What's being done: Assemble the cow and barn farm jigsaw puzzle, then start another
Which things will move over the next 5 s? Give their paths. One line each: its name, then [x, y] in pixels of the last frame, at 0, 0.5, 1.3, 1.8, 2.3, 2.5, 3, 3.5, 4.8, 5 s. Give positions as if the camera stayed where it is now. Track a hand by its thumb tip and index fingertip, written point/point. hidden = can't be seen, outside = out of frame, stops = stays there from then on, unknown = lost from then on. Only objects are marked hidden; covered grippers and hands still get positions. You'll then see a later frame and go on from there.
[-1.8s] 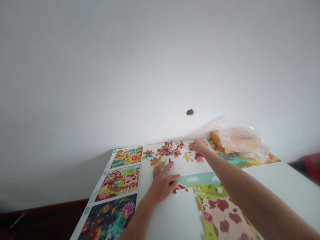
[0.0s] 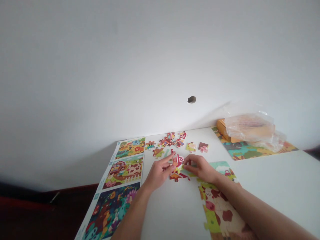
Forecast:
red and green barn window puzzle piece: [178, 161] [176, 187] [174, 191] [177, 195] [185, 194] [185, 192] [184, 184] stops
left hand: [176, 167]/[175, 154] [177, 184]/[180, 172] [173, 172]/[175, 174] [173, 172]/[174, 174] [182, 180]/[184, 178] [184, 183]/[185, 180] [184, 182]/[187, 176] [184, 182]/[187, 177] [188, 187]/[191, 183] [189, 188]/[190, 185]
right hand: [184, 166]/[184, 167] [181, 179]/[179, 175] [184, 197]/[181, 182] [189, 201]/[185, 184] [196, 204]/[194, 185] [196, 200]/[194, 182] [193, 190]/[193, 176] [194, 190]/[196, 176] [199, 174]/[202, 180] [199, 174]/[202, 179]

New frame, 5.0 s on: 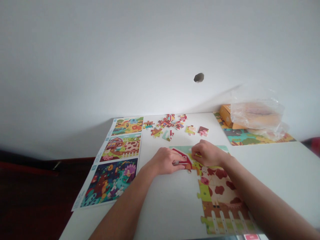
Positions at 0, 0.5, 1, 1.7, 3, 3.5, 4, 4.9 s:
blue sky and red roof puzzle piece: [167, 135] [167, 135] [167, 135] [167, 135] [165, 135] [165, 139] [163, 151] [162, 150]
left hand: [185, 167]/[186, 164] [184, 166]/[185, 164] [185, 167]/[185, 163] [175, 149]/[178, 149] [166, 140]/[165, 139] [163, 142]/[164, 133] [160, 147]/[169, 144] [166, 153]/[164, 146]
right hand: [196, 155]/[198, 160] [198, 156]/[199, 160] [196, 156]/[198, 160] [192, 152]/[194, 152] [185, 144]/[186, 146] stops

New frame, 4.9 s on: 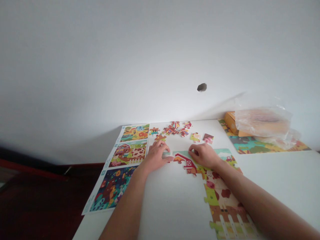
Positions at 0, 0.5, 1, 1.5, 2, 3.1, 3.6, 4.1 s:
left hand: [171, 161]/[169, 153] [171, 161]/[169, 155] [170, 165]/[173, 153] [167, 165]/[167, 154] [174, 159]/[172, 151] [174, 160]/[175, 157] stops

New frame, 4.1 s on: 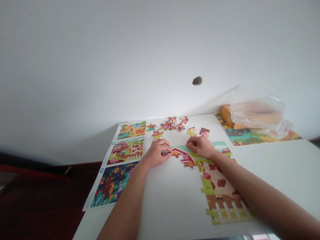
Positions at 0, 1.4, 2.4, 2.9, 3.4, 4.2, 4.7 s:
red barn window puzzle piece: [183, 119] [183, 119] [183, 119] [185, 122] [191, 129] [171, 142] [172, 155]
green and orange puzzle piece: [158, 134] [165, 136] [167, 136] stops
left hand: [171, 153]/[172, 153] [165, 144]/[165, 138] [168, 144]/[168, 137] [167, 144]/[168, 136] [170, 143]/[170, 134] [167, 142]/[169, 140] [171, 149]/[171, 153]
right hand: [189, 144]/[188, 146] [188, 145]/[185, 140] [186, 138]/[184, 133] [186, 126]/[185, 124] [189, 127]/[191, 124] [183, 142]/[184, 147] [179, 159]/[176, 147]

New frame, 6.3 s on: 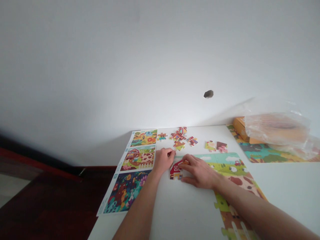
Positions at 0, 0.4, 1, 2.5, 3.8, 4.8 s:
red and purple barn door puzzle piece: [192, 141] [192, 141] [192, 141] [193, 145] [189, 149] [187, 159]
left hand: [174, 151]/[174, 157] [174, 151]/[174, 157] [174, 152]/[175, 157] [178, 153]/[177, 163] [184, 160]/[188, 156] [182, 157]/[183, 157]
right hand: [183, 181]/[178, 168] [182, 190]/[175, 170] [182, 191]/[173, 166] [193, 153]/[195, 149] [193, 155]/[191, 149] [192, 158]/[188, 158]

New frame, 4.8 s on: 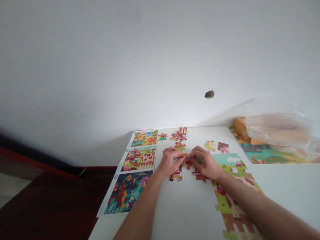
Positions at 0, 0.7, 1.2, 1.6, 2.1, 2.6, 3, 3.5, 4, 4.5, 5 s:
red and purple barn door puzzle piece: [187, 160] [187, 168] [189, 172] [188, 174] [179, 185] [177, 187] stops
left hand: [183, 158]/[184, 157] [182, 161]/[181, 166] [182, 162]/[181, 167] [183, 163]/[181, 167] [182, 160]/[181, 164] stops
right hand: [193, 159]/[188, 158] [190, 166]/[187, 166] [193, 171]/[190, 172] [193, 173]/[190, 172] [184, 187]/[185, 184] [183, 188]/[179, 186] [184, 182]/[176, 183] [189, 181]/[175, 178] [188, 181]/[173, 176] [192, 194]/[174, 193] [193, 189]/[175, 184]

